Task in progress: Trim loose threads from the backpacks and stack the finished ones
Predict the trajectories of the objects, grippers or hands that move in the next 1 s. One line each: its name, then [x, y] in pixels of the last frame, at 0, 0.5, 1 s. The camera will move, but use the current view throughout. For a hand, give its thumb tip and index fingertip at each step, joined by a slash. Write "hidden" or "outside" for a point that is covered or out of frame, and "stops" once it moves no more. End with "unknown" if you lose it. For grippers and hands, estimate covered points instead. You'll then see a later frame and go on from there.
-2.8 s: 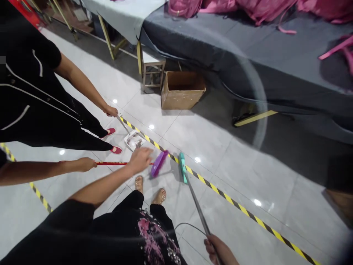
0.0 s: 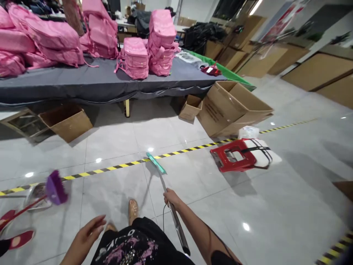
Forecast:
green broom with metal handle: [167, 194] [163, 171] [168, 151]
right hand: [165, 197]/[167, 192] [167, 172]/[167, 170] [169, 154]/[173, 153]

